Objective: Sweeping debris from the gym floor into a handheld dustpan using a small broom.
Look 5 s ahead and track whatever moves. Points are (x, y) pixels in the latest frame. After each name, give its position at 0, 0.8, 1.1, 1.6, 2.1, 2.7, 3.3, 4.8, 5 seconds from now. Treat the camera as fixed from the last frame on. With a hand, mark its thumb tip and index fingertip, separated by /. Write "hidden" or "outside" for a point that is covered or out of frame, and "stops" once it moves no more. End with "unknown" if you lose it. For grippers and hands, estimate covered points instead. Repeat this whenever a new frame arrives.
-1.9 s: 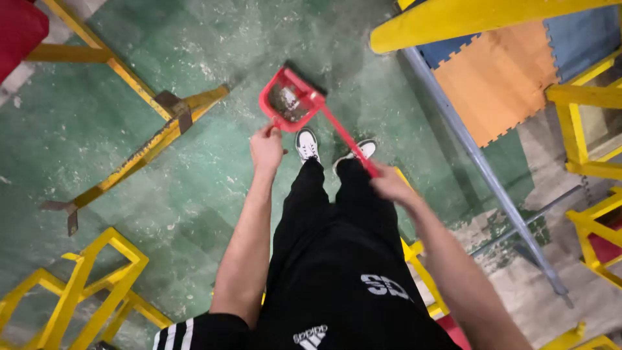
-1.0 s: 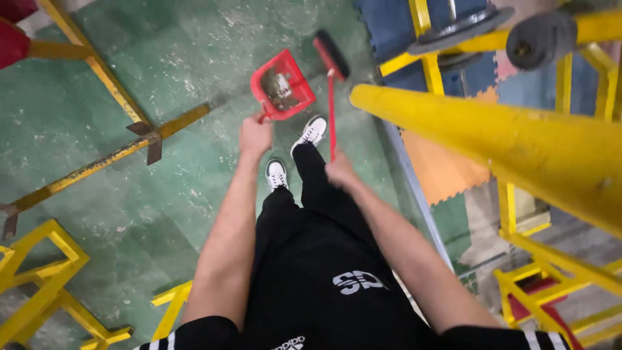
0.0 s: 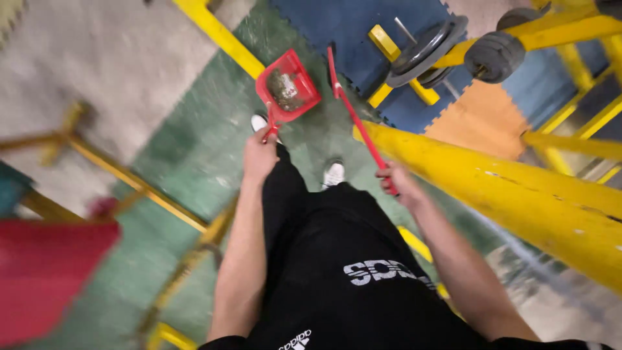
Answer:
red dustpan: (288, 88) outside outside outside outside outside outside outside outside
small red broom: (353, 112) (390, 74) (404, 52) (414, 33) (392, 14) outside outside outside outside
left hand: (273, 134)/(273, 124) (306, 3)/outside outside outside outside outside outside outside outside
right hand: (384, 171)/(381, 167) (379, 121)/(382, 114) (381, 78)/(384, 78) (388, 80)/(390, 75) (364, 75)/(374, 76) (368, 45)/(373, 44) (370, 14)/(371, 10) (413, 17)/(405, 15) (432, 6)/outside

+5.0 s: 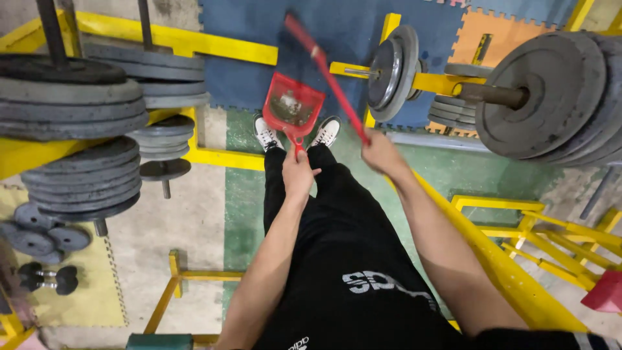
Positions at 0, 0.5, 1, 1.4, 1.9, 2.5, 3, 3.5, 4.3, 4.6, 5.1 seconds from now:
red dustpan: (293, 107) (285, 108) (278, 109) (278, 97) outside outside outside outside outside outside outside
small red broom: (330, 78) (310, 113) (307, 119) (314, 85) (337, 54) (396, 3) (405, 4) outside outside outside outside
left hand: (302, 150)/(297, 136) (293, 152)/(290, 139) (289, 155)/(284, 146) (274, 144)/(273, 133) (262, 79)/(263, 61) outside outside outside outside outside outside
right hand: (367, 143)/(358, 127) (357, 167)/(351, 150) (346, 184)/(342, 165) (345, 182)/(347, 157) (335, 154)/(343, 133) (375, 87)/(381, 74) (371, 71)/(371, 67) (347, 2)/(352, 5) outside outside outside

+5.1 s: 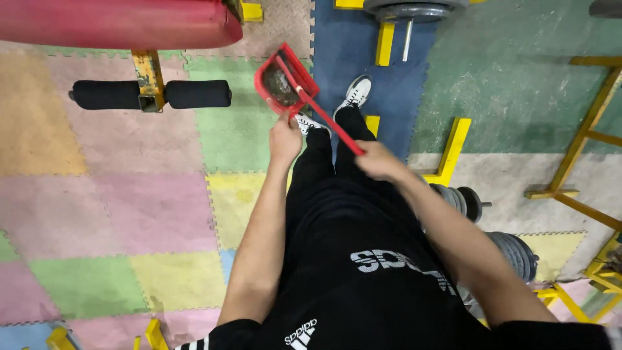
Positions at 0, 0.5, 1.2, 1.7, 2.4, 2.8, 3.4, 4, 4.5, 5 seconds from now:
red dustpan: (284, 82) (296, 54) outside outside outside outside outside outside outside outside
small red broom: (316, 107) (354, 67) outside outside outside outside outside outside outside outside
left hand: (293, 117)/(291, 108) (291, 102)/(288, 90) outside outside outside outside outside outside outside outside
right hand: (360, 159)/(349, 151) (398, 154)/(396, 129) outside outside outside outside outside outside outside outside

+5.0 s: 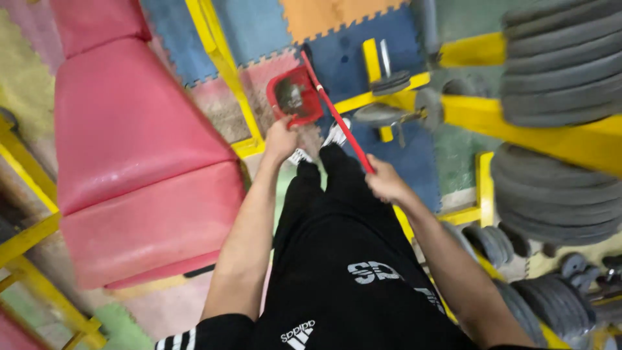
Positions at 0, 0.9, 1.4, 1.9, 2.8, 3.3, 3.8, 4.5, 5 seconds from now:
red dustpan: (294, 96) outside outside outside outside outside outside outside outside
small red broom: (332, 110) (375, 3) outside outside outside outside outside outside outside
left hand: (294, 126)/(291, 114) outside outside outside outside outside outside outside outside
right hand: (370, 178)/(363, 154) (367, 92)/(388, 67) (372, 58)/(387, 56) (423, 29)/(427, 32) outside outside outside outside outside

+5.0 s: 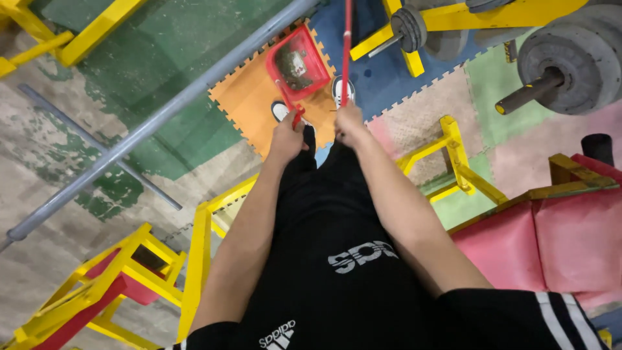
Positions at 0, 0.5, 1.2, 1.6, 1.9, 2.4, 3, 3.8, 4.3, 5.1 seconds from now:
red dustpan: (298, 64) (292, 71) (287, 87) (246, 125) (205, 154) (188, 159) (180, 177) (189, 206) (226, 213) (336, 215)
small red broom: (347, 51) (370, 48) (351, 66) (351, 62) (342, 74) (236, 138) (253, 131) (196, 166) (182, 193) (259, 194)
left hand: (302, 122)/(296, 109) (295, 117)/(290, 108) (282, 129)/(277, 123) (243, 158)/(239, 152) (208, 174)/(206, 167) (220, 171)/(219, 168) (204, 184)/(205, 182) (198, 227)/(203, 219) (267, 221)/(267, 215) (362, 207)/(358, 202)
right hand: (341, 108)/(338, 106) (381, 109)/(377, 100) (414, 126)/(404, 104) (415, 105)/(404, 93) (394, 108)/(389, 105) (270, 183)/(267, 182) (284, 169)/(283, 168) (251, 140)/(236, 130) (189, 150)/(185, 145) (273, 158)/(268, 160)

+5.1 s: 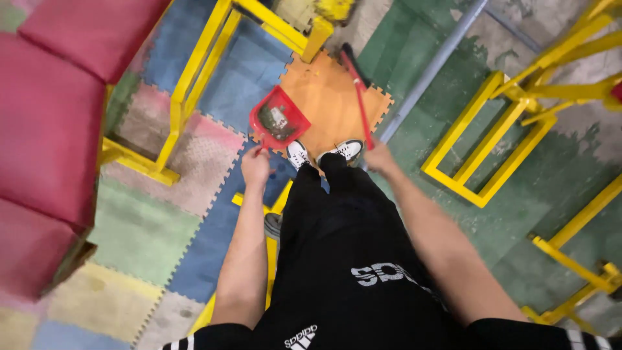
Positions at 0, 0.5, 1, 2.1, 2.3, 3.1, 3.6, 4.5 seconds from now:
red dustpan: (278, 119) (264, 117) (251, 122) (207, 137) (195, 141) (128, 189) (106, 199) (101, 215)
small red broom: (361, 95) (331, 105) (291, 128) (245, 118) (238, 95) (213, 97) (145, 178) (152, 176)
left hand: (264, 150)/(264, 145) (253, 148)/(252, 144) (261, 152)/(256, 148) (210, 165)/(209, 165) (192, 184)/(192, 182) (147, 210)/(142, 206) (125, 208)/(126, 203) (119, 234)/(119, 229)
right hand: (366, 151)/(364, 138) (381, 155)/(373, 146) (345, 159)/(337, 149) (322, 113)/(310, 105) (315, 97)/(304, 87) (256, 127)/(254, 125) (193, 172)/(191, 175) (193, 185)/(186, 181)

